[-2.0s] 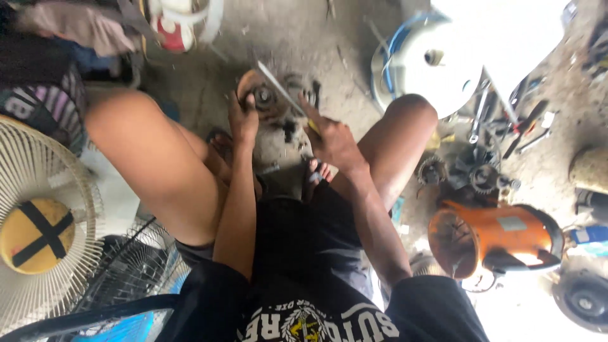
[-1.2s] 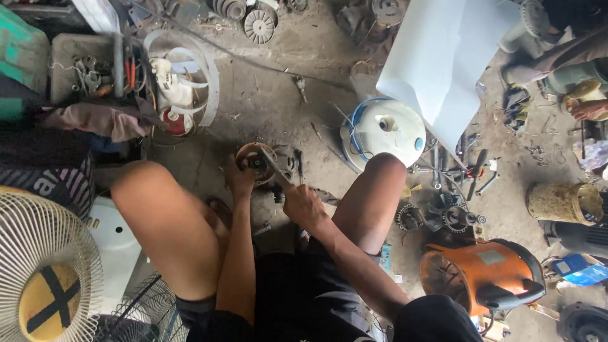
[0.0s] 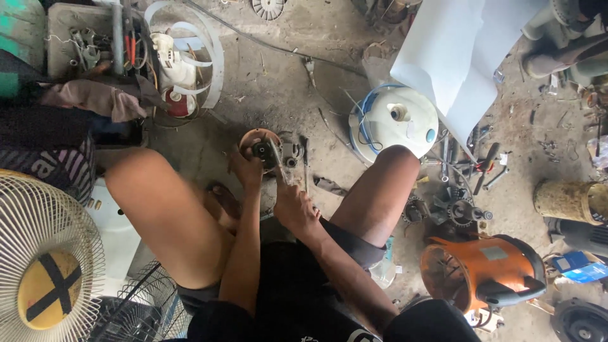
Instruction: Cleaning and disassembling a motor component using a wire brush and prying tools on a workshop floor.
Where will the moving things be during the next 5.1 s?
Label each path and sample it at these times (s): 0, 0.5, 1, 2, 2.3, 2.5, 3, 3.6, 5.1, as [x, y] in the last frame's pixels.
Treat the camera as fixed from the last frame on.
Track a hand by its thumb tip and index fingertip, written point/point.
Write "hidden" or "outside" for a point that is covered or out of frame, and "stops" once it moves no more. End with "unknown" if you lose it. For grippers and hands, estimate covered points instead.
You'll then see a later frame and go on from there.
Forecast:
wire brush with yellow handle: [280, 168] [290, 159] [286, 155] [283, 162] [286, 131] [291, 167] [295, 170] [292, 177] [287, 167]
left hand: [244, 147]/[242, 142] [245, 144]/[242, 140] [252, 134]/[247, 140] [248, 131]/[241, 136] [242, 131]/[239, 135] [242, 130]/[240, 136] [249, 133]/[242, 137] [248, 135]/[244, 138] [245, 129]/[243, 136]
right hand: [285, 197]/[279, 166] [293, 182]/[290, 159] [289, 175]/[298, 183] [288, 180]/[300, 174] [290, 163]/[302, 163] [295, 187]/[308, 179] [298, 190]/[309, 184] [298, 203]/[305, 200] [290, 189]/[302, 187]

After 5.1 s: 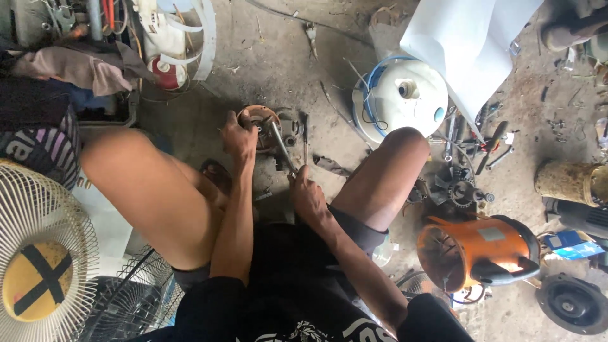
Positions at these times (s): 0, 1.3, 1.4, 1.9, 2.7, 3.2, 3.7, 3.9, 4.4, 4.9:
wire brush with yellow handle: [286, 154] [287, 130] [285, 153] [289, 152] [279, 141] [280, 156] [279, 140] [278, 154] [280, 141] [276, 139]
left hand: [241, 112]/[240, 119] [249, 114]/[241, 113] [253, 115]/[244, 114] [254, 114]/[243, 112] [243, 125]/[238, 128] [243, 127]/[242, 130] [242, 124]/[236, 126] [241, 124]/[237, 128] [242, 123]/[230, 122] [237, 122]/[239, 128]
right hand: [288, 178]/[301, 176] [294, 161]/[305, 156] [290, 175]/[301, 163] [295, 173]/[306, 164] [282, 178]/[296, 163] [286, 181]/[298, 178] [294, 167]/[297, 156] [282, 180]/[294, 174] [289, 173]/[295, 153] [286, 167]/[292, 159]

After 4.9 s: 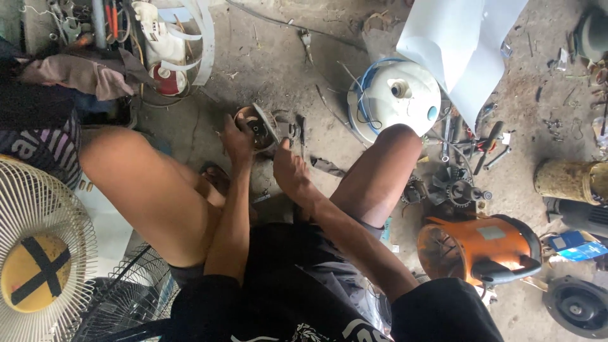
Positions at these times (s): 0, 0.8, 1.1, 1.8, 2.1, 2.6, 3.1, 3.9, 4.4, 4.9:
wire brush with yellow handle: [273, 132] [272, 136] [272, 146] [269, 138] [277, 137] [272, 134] [273, 134] [337, 136] [343, 142] [343, 142]
dark strip of sandpaper: [328, 166] [328, 166] [328, 166] [328, 166] [328, 166] [328, 166] [328, 166] [328, 166] [331, 164] [290, 121]
left hand: [235, 116]/[237, 123] [242, 121]/[237, 124] [234, 127]/[234, 131] [232, 123]/[232, 124] [244, 118]/[243, 125] [235, 121]/[236, 127] [232, 125]/[238, 132] [241, 120]/[232, 120] [255, 121]/[227, 110] [253, 125]/[242, 115]
right hand: [283, 159]/[289, 151] [283, 166]/[291, 146] [276, 171]/[288, 161] [273, 163]/[285, 159] [290, 163]/[296, 145] [282, 160]/[288, 156] [278, 164]/[289, 150] [337, 151]/[344, 148] [330, 172]/[332, 160] [274, 122]/[272, 115]

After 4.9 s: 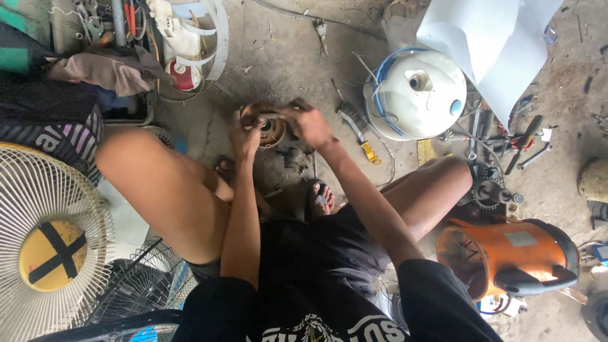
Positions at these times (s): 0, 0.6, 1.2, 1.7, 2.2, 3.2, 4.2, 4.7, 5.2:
round rusty motor end cover: [264, 125] [263, 123] [261, 124] [262, 122] [264, 124] [264, 131] [280, 125] [267, 128] [265, 128]
dark strip of sandpaper: [281, 116] [285, 128] [276, 139] [279, 156] [278, 144] [327, 159] [336, 144] stops
left hand: [262, 119]/[251, 110] [260, 117]/[248, 113] [260, 121]/[248, 117] [261, 118]/[249, 115] [260, 117]/[248, 113] [243, 120]/[241, 116] [254, 116]/[254, 107] [240, 134]/[246, 112] [240, 130]/[245, 110]
right hand: [280, 116]/[278, 109] [292, 126]/[294, 124] [284, 131]/[285, 126] [290, 144]/[294, 146] [279, 149]/[289, 149] [334, 145]/[335, 136] [314, 112]/[281, 129] [279, 128]/[281, 104] [280, 128]/[279, 111]

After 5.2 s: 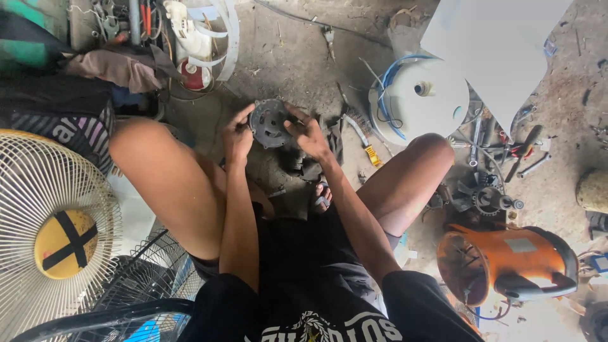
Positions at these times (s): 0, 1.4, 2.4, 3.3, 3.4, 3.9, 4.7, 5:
round rusty motor end cover: [272, 123] [269, 125] [231, 115] [270, 85] [274, 80] [276, 63] [279, 74] [274, 76]
metal motor assembly with shaft: hidden hidden [270, 128] [273, 117] [273, 118] [274, 120] [278, 113] [275, 111]
left hand: [248, 124]/[253, 105] [252, 108]/[258, 110] [221, 117]/[222, 115] [259, 66]/[254, 72] [266, 61]/[261, 69] [275, 59]/[274, 56] [286, 87]/[288, 72] [258, 96]/[254, 82]
right hand: [286, 123]/[286, 107] [284, 138]/[286, 135] [324, 146]/[326, 144] [269, 123]/[276, 98] [265, 121]/[274, 97] [267, 114]/[272, 97] [269, 114]/[275, 93] [262, 119]/[271, 99]

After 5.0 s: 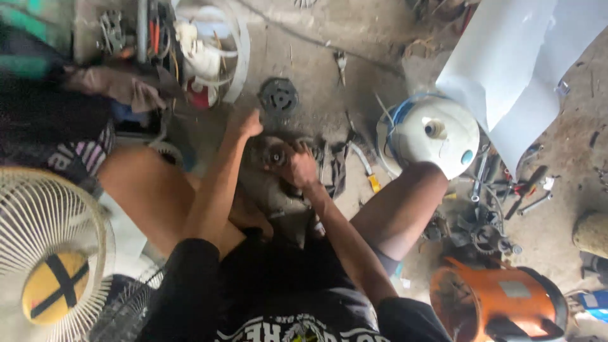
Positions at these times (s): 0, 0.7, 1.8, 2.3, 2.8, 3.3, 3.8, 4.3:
metal motor assembly with shaft: [275, 156] [269, 158] [265, 159] [269, 156] [266, 153] [263, 164] [268, 149] [277, 145]
left hand: [258, 128]/[255, 111] [254, 162]/[254, 156] [256, 161]/[257, 161] [261, 150]/[260, 152] [257, 147]/[258, 150] [259, 152]/[262, 156] [277, 169]/[263, 155] [263, 166]/[257, 142]
right hand: [262, 174]/[273, 149] [265, 177]/[267, 156] [273, 158]/[281, 146] [274, 108]/[287, 102] [286, 108]/[292, 102] [289, 147]/[297, 143] [293, 168]/[300, 172] [284, 187]/[290, 186]

